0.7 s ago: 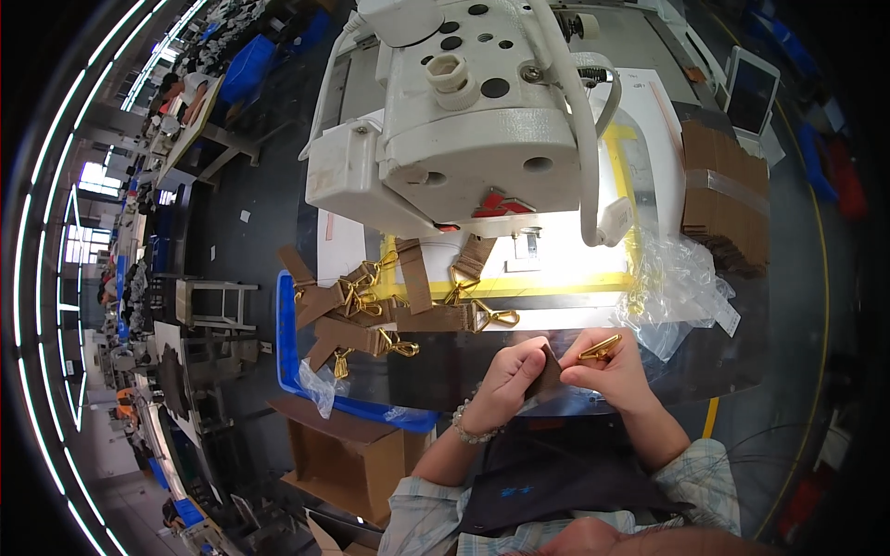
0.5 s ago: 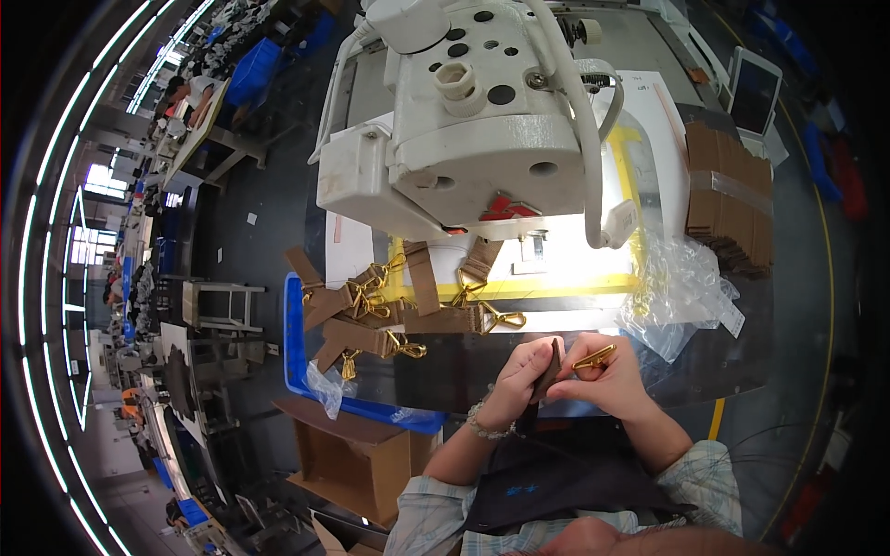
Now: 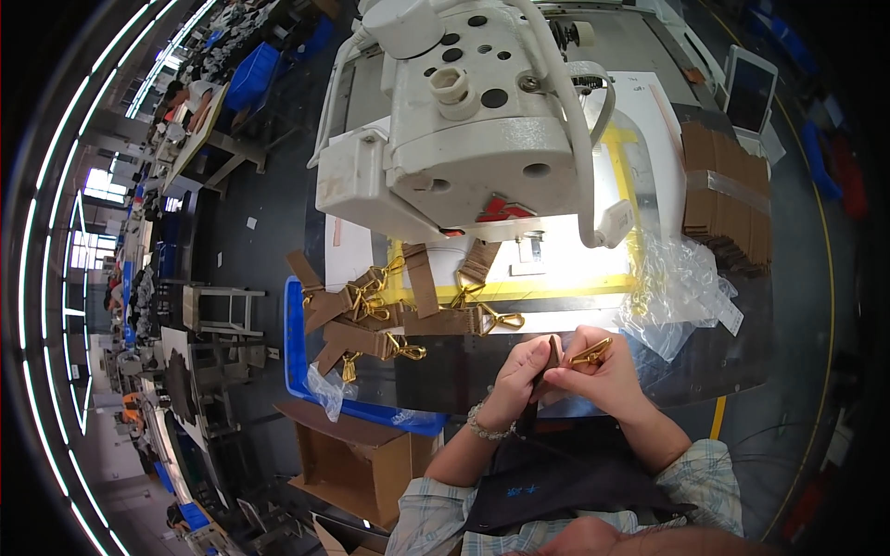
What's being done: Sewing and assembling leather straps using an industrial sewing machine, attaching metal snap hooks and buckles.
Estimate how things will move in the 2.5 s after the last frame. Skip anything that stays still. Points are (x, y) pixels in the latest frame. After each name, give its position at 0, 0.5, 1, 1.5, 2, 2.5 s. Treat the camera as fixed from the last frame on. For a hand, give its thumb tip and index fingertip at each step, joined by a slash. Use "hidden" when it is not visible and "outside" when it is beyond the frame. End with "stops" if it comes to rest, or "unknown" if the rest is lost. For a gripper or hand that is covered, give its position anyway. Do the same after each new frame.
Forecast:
brown strap piece: (551, 364) (536, 348) (539, 350) (539, 357) (529, 350) (530, 354)
gold metal snap hook: (591, 353) (583, 318) (579, 331) (569, 345) (561, 350) (551, 347)
left hand: (541, 338)/(558, 371) (540, 342)/(538, 345) (550, 347)/(537, 344) (553, 351)/(542, 350) (543, 341)/(531, 343) (540, 346)/(526, 349)
right hand: (548, 376)/(568, 372) (587, 332)/(583, 326) (579, 339)/(589, 326) (568, 353)/(576, 338) (556, 357)/(562, 348) (554, 362)/(553, 356)

